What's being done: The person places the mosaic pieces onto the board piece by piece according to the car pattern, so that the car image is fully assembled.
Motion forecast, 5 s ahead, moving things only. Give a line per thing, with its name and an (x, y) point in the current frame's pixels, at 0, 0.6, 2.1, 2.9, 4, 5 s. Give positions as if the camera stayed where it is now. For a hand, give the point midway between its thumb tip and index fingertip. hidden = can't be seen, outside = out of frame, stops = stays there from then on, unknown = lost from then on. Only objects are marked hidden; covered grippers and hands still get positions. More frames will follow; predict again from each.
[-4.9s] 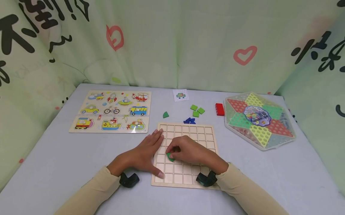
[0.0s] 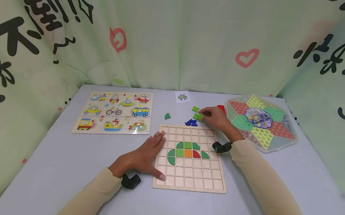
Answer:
light green square tile: (200, 117) (193, 128) (180, 160) stops
right hand: (205, 115) (197, 125) (184, 157) (183, 158) (197, 129) (203, 112)

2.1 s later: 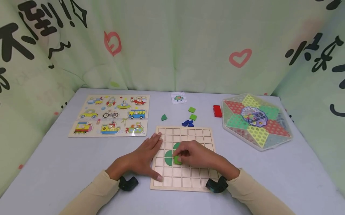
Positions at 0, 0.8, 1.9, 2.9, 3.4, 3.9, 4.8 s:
right hand: (181, 157) (180, 158) (194, 129) (199, 113) stops

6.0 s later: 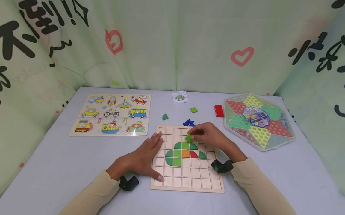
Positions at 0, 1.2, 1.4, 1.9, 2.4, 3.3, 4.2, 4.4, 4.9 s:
light green square tile: (189, 138) (188, 162) stops
right hand: (194, 136) (191, 158) (190, 158) (189, 158) (192, 145) (200, 119) (200, 108) (199, 107) (197, 109)

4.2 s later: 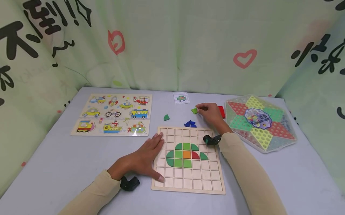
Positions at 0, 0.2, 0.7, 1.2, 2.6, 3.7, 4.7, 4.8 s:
light green square tile: (195, 110) (195, 111) (194, 112) (194, 113) (195, 119) (198, 144) (197, 164) (196, 164)
right hand: (201, 109) (201, 108) (198, 110) (197, 112) (200, 117) (203, 141) (200, 160) (200, 161)

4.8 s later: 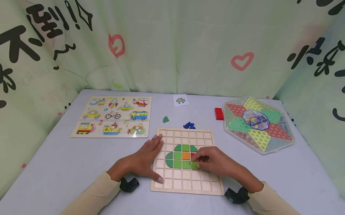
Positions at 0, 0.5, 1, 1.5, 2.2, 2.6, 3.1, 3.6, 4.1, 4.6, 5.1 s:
dark green quarter-circle tile: (165, 119) (165, 119) (165, 119) (165, 119) (165, 119) (165, 120) (166, 120) (172, 119) (184, 114) (191, 120) (195, 129)
right hand: (198, 162) (198, 162) (194, 152) (181, 124) (172, 116) (170, 117) (170, 119) (176, 120) (186, 115) (195, 119) (198, 128)

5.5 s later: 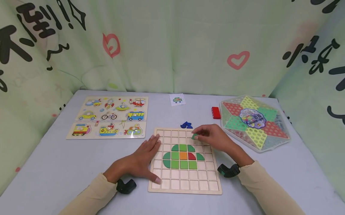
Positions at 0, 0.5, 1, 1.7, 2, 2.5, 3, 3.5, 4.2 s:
dark green quarter-circle tile: (195, 137) (200, 151) (201, 165) stops
right hand: (198, 135) (203, 148) (204, 161) (203, 162) (203, 160) (201, 148) (200, 133) (196, 123) (191, 121)

